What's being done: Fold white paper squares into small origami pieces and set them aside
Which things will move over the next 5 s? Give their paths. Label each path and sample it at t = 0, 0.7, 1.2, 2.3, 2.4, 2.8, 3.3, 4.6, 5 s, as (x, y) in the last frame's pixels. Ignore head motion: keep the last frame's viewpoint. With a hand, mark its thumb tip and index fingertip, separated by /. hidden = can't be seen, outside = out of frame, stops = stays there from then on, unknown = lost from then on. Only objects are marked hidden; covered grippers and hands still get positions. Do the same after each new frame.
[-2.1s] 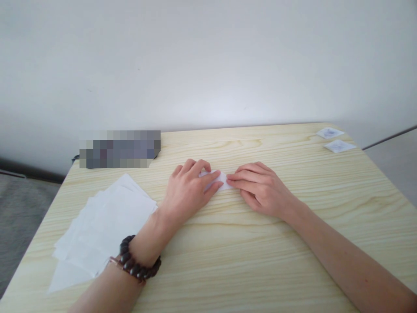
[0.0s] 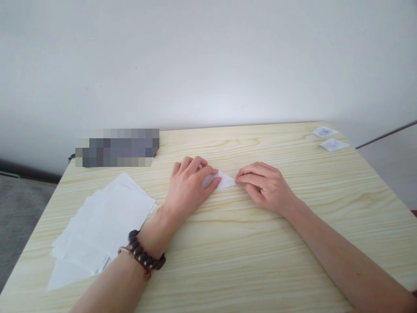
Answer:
folded white origami paper: (221, 180) (227, 178) (224, 171) (226, 169) stops
left hand: (219, 177)/(217, 173) (211, 178)/(221, 171) (217, 179)/(217, 173) (223, 185)/(229, 179) stops
right hand: (245, 181)/(235, 185) (231, 184)/(229, 166) (233, 187)/(230, 183) (236, 170)/(242, 172) stops

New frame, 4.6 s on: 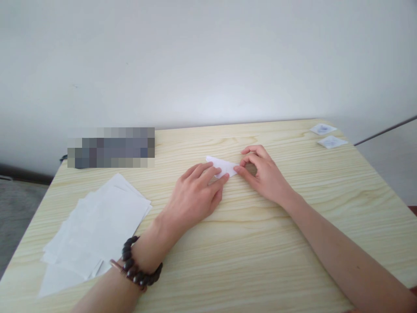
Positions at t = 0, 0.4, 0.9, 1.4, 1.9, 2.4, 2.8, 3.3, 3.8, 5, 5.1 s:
folded white origami paper: (223, 168) (224, 168) (224, 168) (225, 169) (224, 177) (223, 174) (225, 175) (223, 175) (224, 181) stops
left hand: (221, 187)/(229, 178) (221, 187)/(228, 179) (220, 186)/(227, 179) (219, 188)/(231, 179) (218, 179)/(217, 165) (221, 181)/(218, 167) (220, 181)/(217, 164) (219, 183)/(219, 166) (214, 176)/(219, 176) (208, 186)/(220, 184) (208, 185)/(219, 184)
right hand: (237, 168)/(241, 169) (237, 170)/(241, 171) (241, 172)/(242, 165) (240, 170)/(243, 164) (231, 177)/(231, 165) (231, 180)/(226, 164) (230, 181)/(231, 168) (232, 176)/(230, 169) (235, 176)/(229, 175) (237, 180)/(228, 181) (240, 180)/(230, 182)

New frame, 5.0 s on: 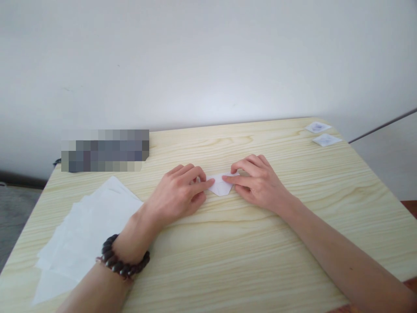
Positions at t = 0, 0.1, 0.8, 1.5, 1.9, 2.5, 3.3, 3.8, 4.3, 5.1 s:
left hand: (204, 187)/(215, 184) (204, 186)/(215, 185) (214, 183)/(209, 191) (213, 182)/(217, 175) (216, 187)/(218, 177) (212, 179)/(214, 180) (213, 183)/(216, 182) (210, 184)/(216, 183) (209, 186)/(217, 184) (208, 177)/(211, 176)
right hand: (233, 180)/(224, 182) (235, 180)/(226, 182) (230, 173)/(231, 173) (229, 180)/(225, 178) (228, 183)/(227, 185) (234, 176)/(229, 178) (229, 182)/(229, 173) (230, 183)/(234, 188) (232, 183)/(236, 189) (244, 185)/(237, 184)

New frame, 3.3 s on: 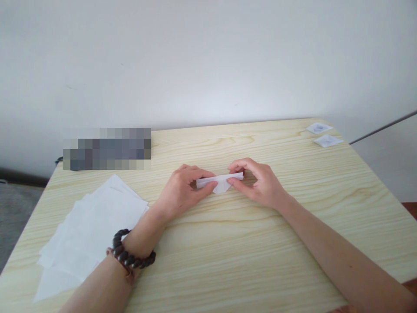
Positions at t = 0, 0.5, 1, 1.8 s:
right hand: (230, 182)/(231, 172) (231, 183)/(235, 187) (234, 183)/(237, 189) (245, 185)/(238, 184)

